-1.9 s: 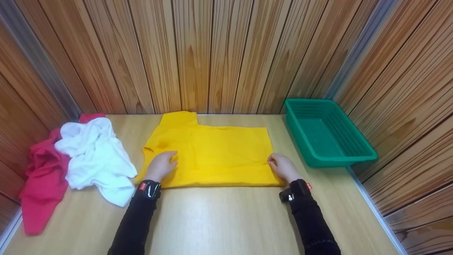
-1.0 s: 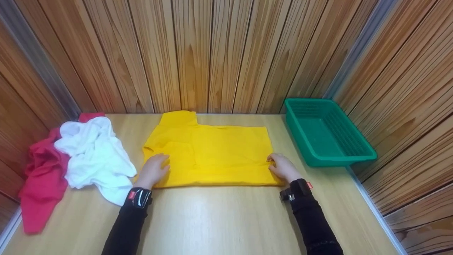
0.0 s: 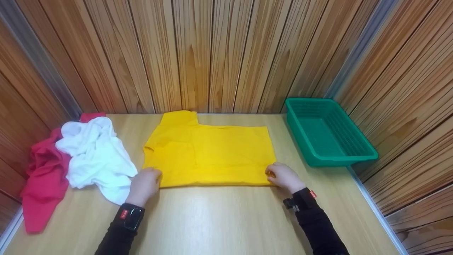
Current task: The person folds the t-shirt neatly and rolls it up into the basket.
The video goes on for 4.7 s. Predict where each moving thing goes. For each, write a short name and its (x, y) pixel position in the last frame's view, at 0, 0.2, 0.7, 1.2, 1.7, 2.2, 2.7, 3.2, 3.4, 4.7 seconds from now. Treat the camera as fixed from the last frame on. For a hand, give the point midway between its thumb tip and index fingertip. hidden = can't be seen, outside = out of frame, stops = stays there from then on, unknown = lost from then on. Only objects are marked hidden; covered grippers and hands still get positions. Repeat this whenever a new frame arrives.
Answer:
yellow t-shirt: (211, 154) (211, 154) (211, 156) (212, 161) (211, 167) (211, 169) (211, 169) (212, 170) (211, 171) (212, 183)
left hand: (163, 179) (163, 180) (163, 182) (162, 192) (162, 199) (161, 201) (163, 173) (163, 174) (162, 175) (160, 189)
right hand: (270, 177) (271, 177) (271, 180) (274, 186) (277, 191) (277, 192) (270, 173) (269, 173) (269, 174) (273, 185)

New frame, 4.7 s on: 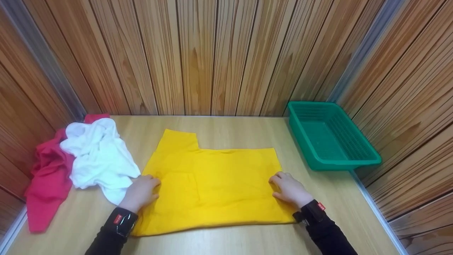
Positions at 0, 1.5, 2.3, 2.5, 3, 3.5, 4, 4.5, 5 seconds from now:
left hand: (162, 191) (170, 151) (169, 156) (168, 157) (172, 166) (174, 173) (174, 168) (163, 147) (163, 153)
right hand: (275, 188) (274, 151) (276, 155) stops

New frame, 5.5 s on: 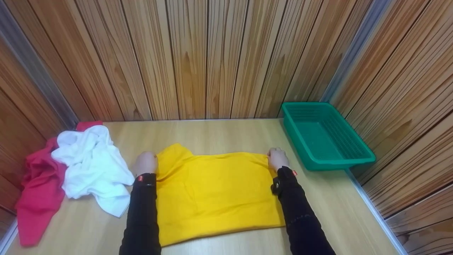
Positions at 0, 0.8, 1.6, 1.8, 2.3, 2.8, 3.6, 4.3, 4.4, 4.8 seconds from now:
yellow t-shirt: (211, 193) (211, 192) (211, 191) (212, 191) (211, 194) (212, 201) (212, 203) stops
left hand: (158, 159) (154, 147) (157, 136) (157, 141) (153, 164) (150, 185) (148, 200) (149, 212) (150, 215) (151, 227)
right hand: (272, 157) (274, 150) (275, 148) (276, 149) (279, 158) (283, 172) (285, 187) stops

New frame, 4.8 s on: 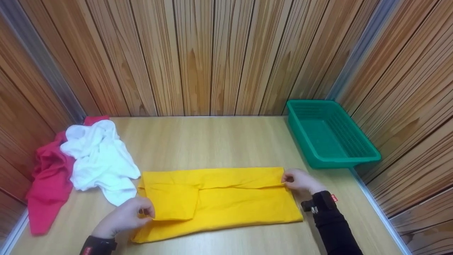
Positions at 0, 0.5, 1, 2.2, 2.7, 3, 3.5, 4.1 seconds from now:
yellow t-shirt: (215, 200) (215, 200) (215, 201) (216, 201) (216, 202) (216, 202) (218, 189) (218, 173)
left hand: (156, 220) (156, 226) (157, 232) (165, 228) (170, 218) (173, 220) (177, 199) (181, 174)
right hand: (288, 184) (288, 184) (289, 184) (283, 182) (269, 180) (267, 181) (269, 178) (268, 171)

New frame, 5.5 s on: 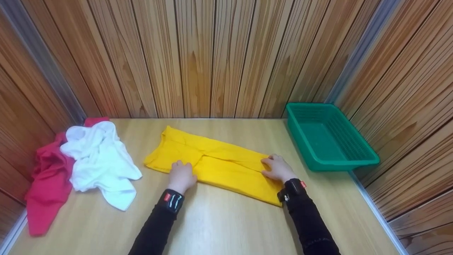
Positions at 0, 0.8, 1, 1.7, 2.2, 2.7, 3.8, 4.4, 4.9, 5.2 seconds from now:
left hand: (196, 173) (207, 170) (205, 167) (199, 167) (198, 164) (198, 160) (207, 191) (207, 187) stops
right hand: (264, 166) (262, 175) (260, 179) (254, 191) (248, 196) (242, 200) (231, 164) (238, 165) stops

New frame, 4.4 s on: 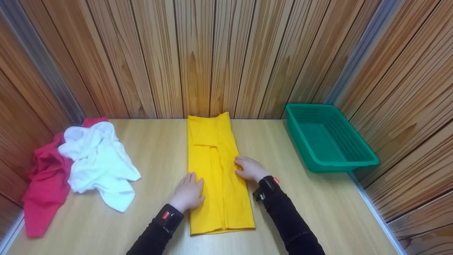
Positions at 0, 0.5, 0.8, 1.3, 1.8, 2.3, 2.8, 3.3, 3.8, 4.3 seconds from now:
yellow t-shirt: (217, 171) (217, 172) (217, 172) (218, 172) (218, 172) (218, 172) (218, 171) (218, 171) (217, 170) (217, 160)
left hand: (206, 188) (207, 187) (206, 188) (203, 195) (199, 210) (195, 218) (194, 220) (194, 219) (196, 212) (195, 188)
right hand: (238, 166) (241, 167) (241, 169) (245, 178) (247, 198) (248, 218) (250, 223) (249, 221) (249, 214) (248, 184)

